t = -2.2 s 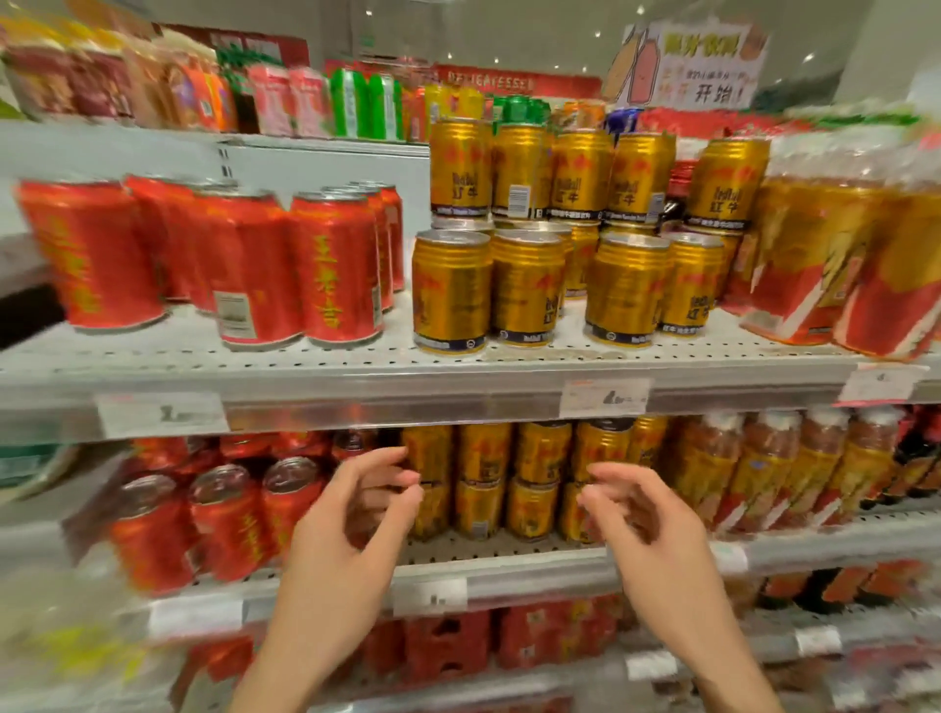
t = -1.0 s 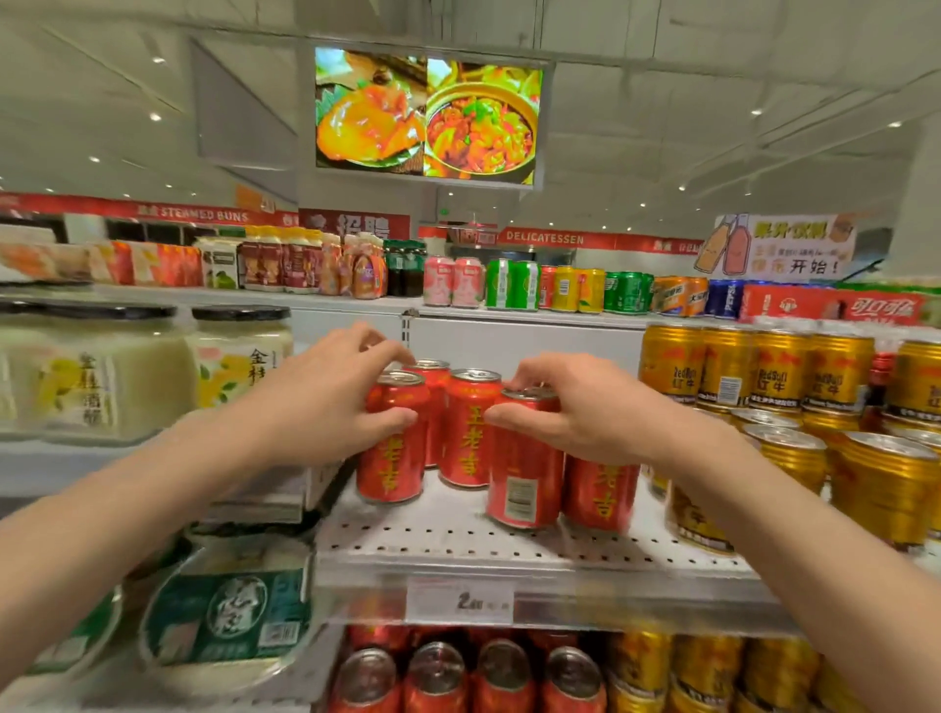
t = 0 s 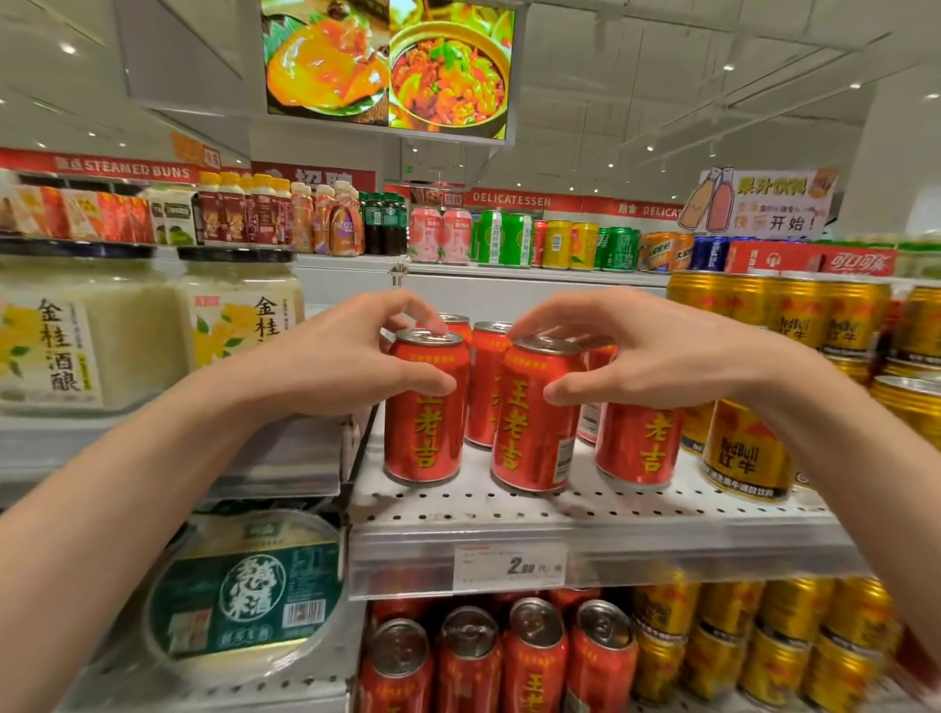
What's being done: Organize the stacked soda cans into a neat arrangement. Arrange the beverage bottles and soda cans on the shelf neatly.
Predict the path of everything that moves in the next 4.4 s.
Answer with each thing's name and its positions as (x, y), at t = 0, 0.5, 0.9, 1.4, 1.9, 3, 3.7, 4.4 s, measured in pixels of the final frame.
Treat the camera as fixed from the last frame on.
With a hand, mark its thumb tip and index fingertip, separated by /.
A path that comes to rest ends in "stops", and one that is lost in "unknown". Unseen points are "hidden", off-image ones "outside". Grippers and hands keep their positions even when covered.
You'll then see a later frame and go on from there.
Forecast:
red Wanglaoji can: (537, 416) (506, 414) stops
red Wanglaoji can: (640, 426) (640, 426) (640, 426) (641, 416) (586, 418) stops
red Wanglaoji can: (594, 400) (594, 400) (594, 400) (594, 400) (594, 400) (615, 392) (664, 423) (670, 426)
left hand: (462, 370)/(455, 320) (459, 375)/(454, 325) (459, 372)/(455, 324) (536, 368)/(530, 334) (532, 366)/(524, 336) (633, 392)/(605, 342) (633, 390)/(602, 337) (628, 380)/(609, 336)
right hand: (539, 391)/(504, 332) (503, 393)/(481, 334) (521, 370)/(494, 322) (634, 389)/(622, 328) (583, 390)/(581, 343) (621, 366)/(627, 333) (676, 380)/(702, 358) (654, 355)/(655, 337)

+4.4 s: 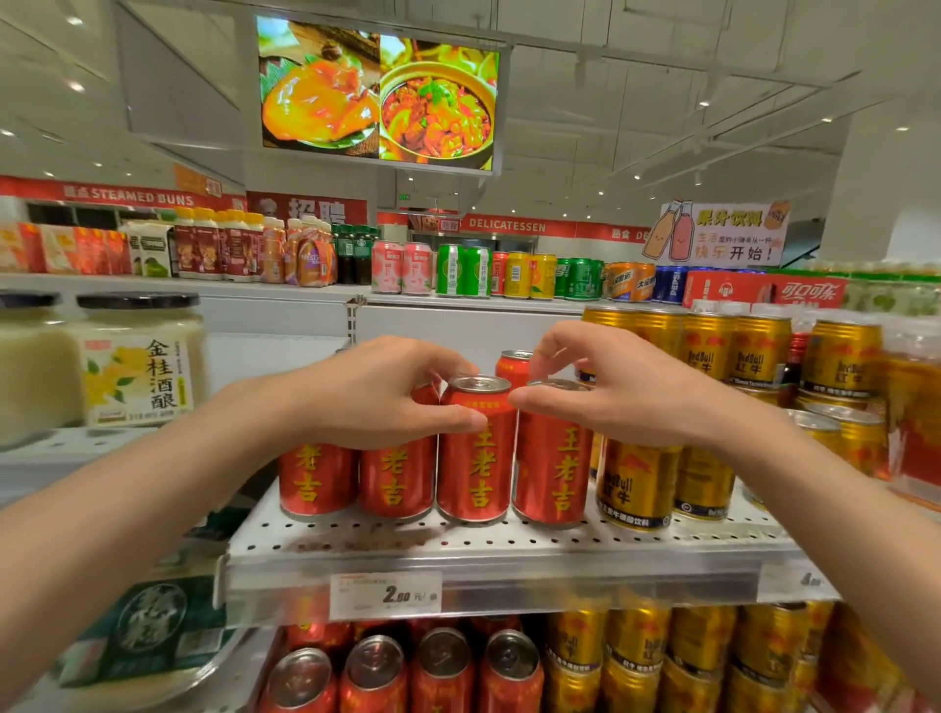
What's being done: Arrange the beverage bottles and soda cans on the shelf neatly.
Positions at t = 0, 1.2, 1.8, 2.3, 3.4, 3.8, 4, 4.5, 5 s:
red Wanglaoji can: (513, 370) (513, 370) (513, 370) (513, 370) (478, 368) (458, 374) stops
red Wanglaoji can: (406, 367) (406, 367) (406, 367) (382, 370) (405, 365) stops
left hand: (489, 414)/(490, 371) (345, 364)/(358, 355) (359, 357)/(365, 358) (358, 358)/(364, 368) (418, 361)/(418, 369) (416, 363)/(415, 374) (415, 360)/(413, 368) (421, 417)/(414, 368) (425, 423)/(418, 374)
right hand: (510, 391)/(527, 373) (466, 394)/(470, 384) (408, 337)/(417, 339) (371, 358)/(387, 357) (462, 359)/(463, 345) (439, 353)/(435, 357) (458, 332)/(455, 330) (469, 424)/(465, 367) (523, 442)/(512, 365)

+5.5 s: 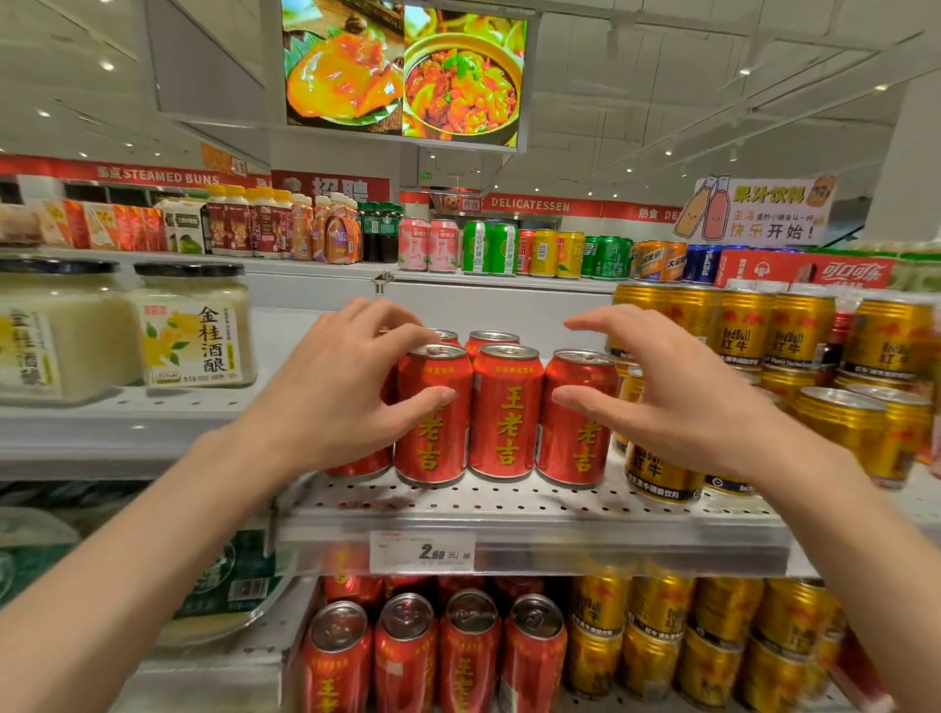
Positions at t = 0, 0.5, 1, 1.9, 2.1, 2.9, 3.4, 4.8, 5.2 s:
gold Red Bull can: (666, 453) (666, 453) (666, 453) (666, 453) (666, 453) (687, 446) (699, 448) (698, 443) (690, 435)
gold Red Bull can: (732, 456) (732, 456) (732, 456) (732, 456) (732, 456) (778, 446) (782, 446) stops
gold Red Bull can: hidden hidden hidden (715, 387) (715, 387) (715, 387) (715, 387) (731, 322) (727, 345)
left hand: (454, 393)/(433, 343) (391, 606)/(391, 560) (579, 657)/(569, 623) (761, 524)/(746, 484) (720, 456)/(686, 408) (754, 451)/(690, 409) (765, 447)/(707, 397) (744, 464)/(671, 395) (747, 454)/(657, 394)
right hand: (556, 392)/(559, 314) (574, 624)/(571, 590) (723, 672)/(711, 642) (898, 517)/(876, 484) (817, 430)/(797, 401) (804, 377)/(817, 371) (778, 420)/(803, 406) (728, 261)/(736, 271) (726, 277)/(724, 292)

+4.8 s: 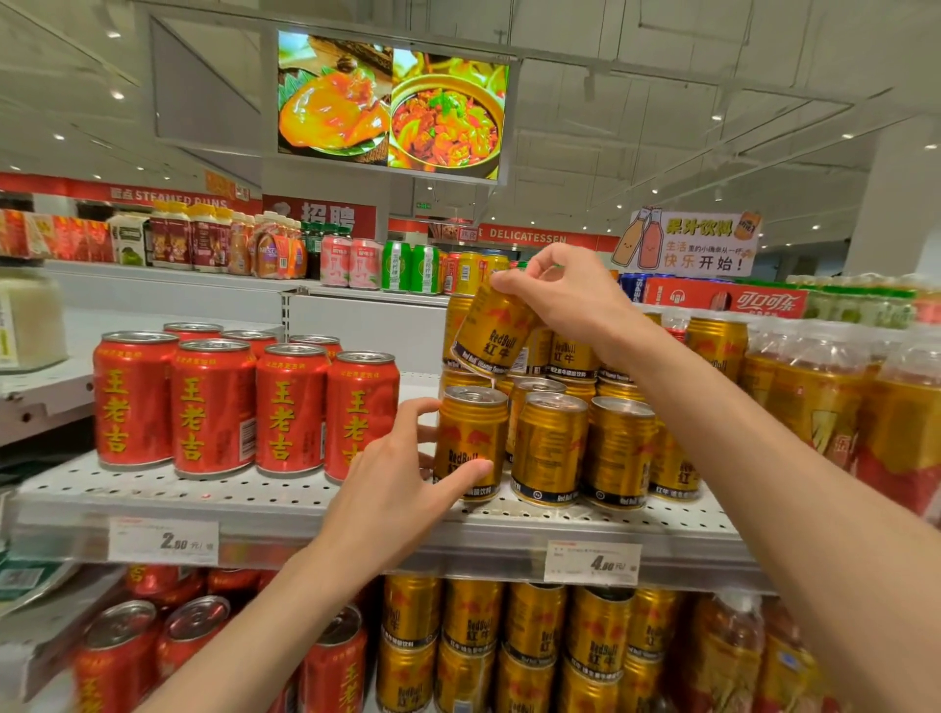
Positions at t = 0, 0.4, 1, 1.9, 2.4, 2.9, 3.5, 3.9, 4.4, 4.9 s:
gold Red Bull can: (472, 444) (470, 437) (465, 441) (466, 442) (462, 444) (462, 446) (472, 424) stops
gold Red Bull can: (548, 448) (548, 448) (548, 448) (532, 448) (530, 451) (531, 448) (549, 449) stops
gold Red Bull can: (619, 453) (619, 453) (619, 453) (619, 453) (619, 453) (619, 453) (620, 454) (658, 451) stops
gold Red Bull can: (529, 394) (529, 394) (529, 394) (529, 394) (529, 394) (529, 394) (529, 394) (529, 394) (549, 423) (598, 441)
gold Red Bull can: (496, 326) (487, 348) (475, 349) stops
left hand: (492, 463)/(448, 396) (500, 454)/(443, 397) (481, 458)/(439, 389) (479, 459)/(442, 394) (486, 460)/(433, 385) (488, 478)/(438, 394) (559, 454)/(552, 399) (566, 452)/(554, 400) (560, 452)/(555, 402) (563, 445)/(554, 395)
right hand: (493, 269)/(518, 281) (478, 283)/(506, 300) (461, 321)/(486, 300) (513, 443)/(553, 411) (522, 449)/(547, 409) (540, 423)/(549, 386) (610, 454)/(606, 402) (648, 451)/(642, 403) (549, 416)/(553, 391) (594, 428)/(611, 409)

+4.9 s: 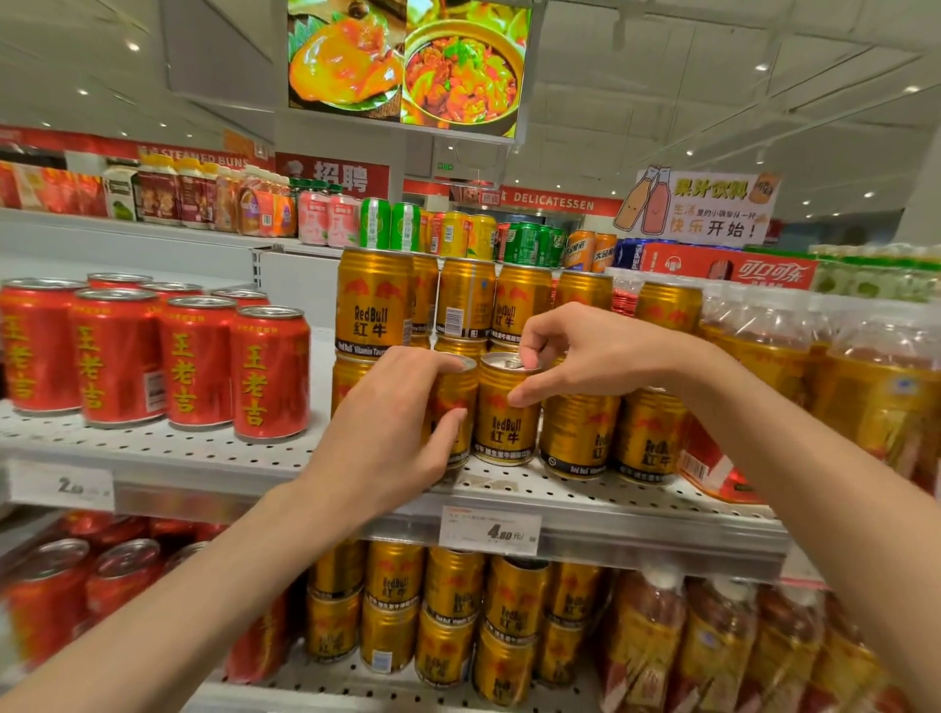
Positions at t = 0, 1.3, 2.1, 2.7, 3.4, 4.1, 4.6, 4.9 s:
gold Red Bull can: (448, 412) (433, 407) (432, 397) stops
left hand: (466, 411)/(464, 358) (384, 420)/(351, 338) (409, 428)/(325, 335) (536, 435)/(532, 367) (604, 435)/(572, 371) (543, 459)/(534, 391) (569, 656)/(573, 615) (714, 664)/(713, 625)
right hand: (502, 394)/(527, 375) (417, 416)/(439, 352) (500, 415)/(504, 326) (558, 421)/(572, 376) (625, 425)/(614, 353) (674, 470)/(694, 402) outside/(756, 686) outside/(896, 690)

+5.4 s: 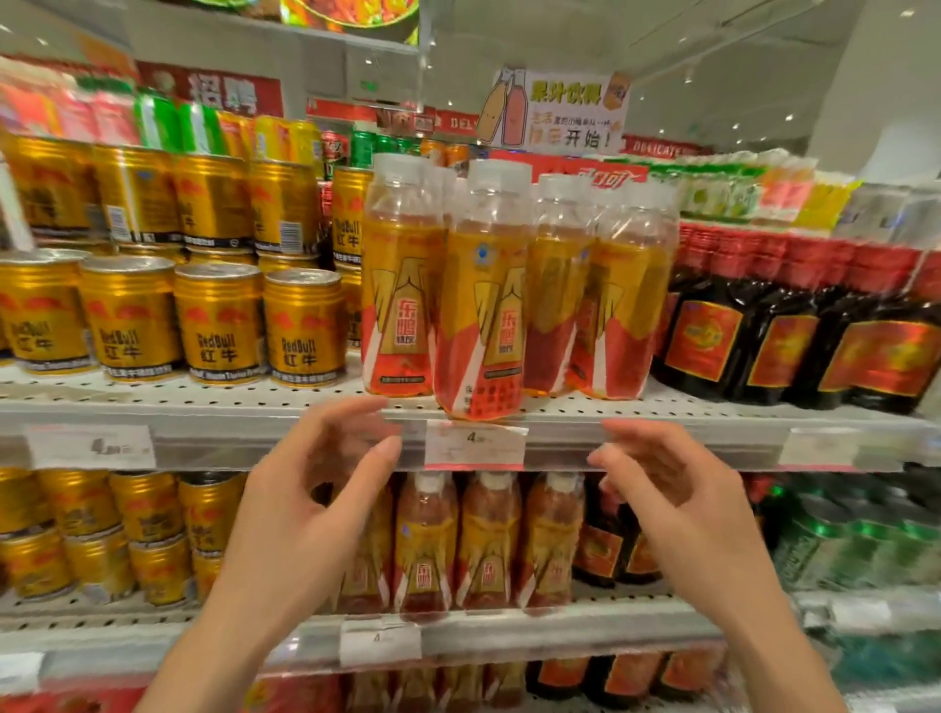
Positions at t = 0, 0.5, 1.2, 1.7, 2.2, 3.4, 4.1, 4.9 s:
left hand: (396, 447)/(396, 406) (404, 255)/(377, 147) (413, 240)/(404, 130) (418, 245)/(411, 129) (418, 243)/(405, 123) (446, 268)/(395, 112) (446, 268)/(393, 111) (449, 274)/(398, 119)
right hand: (604, 454)/(600, 430) (478, 203)/(512, 125) (460, 191)/(477, 153) (458, 264)/(470, 147) (459, 259)/(479, 143) (538, 253)/(556, 152) (542, 317)/(559, 172) (609, 265)/(689, 162)

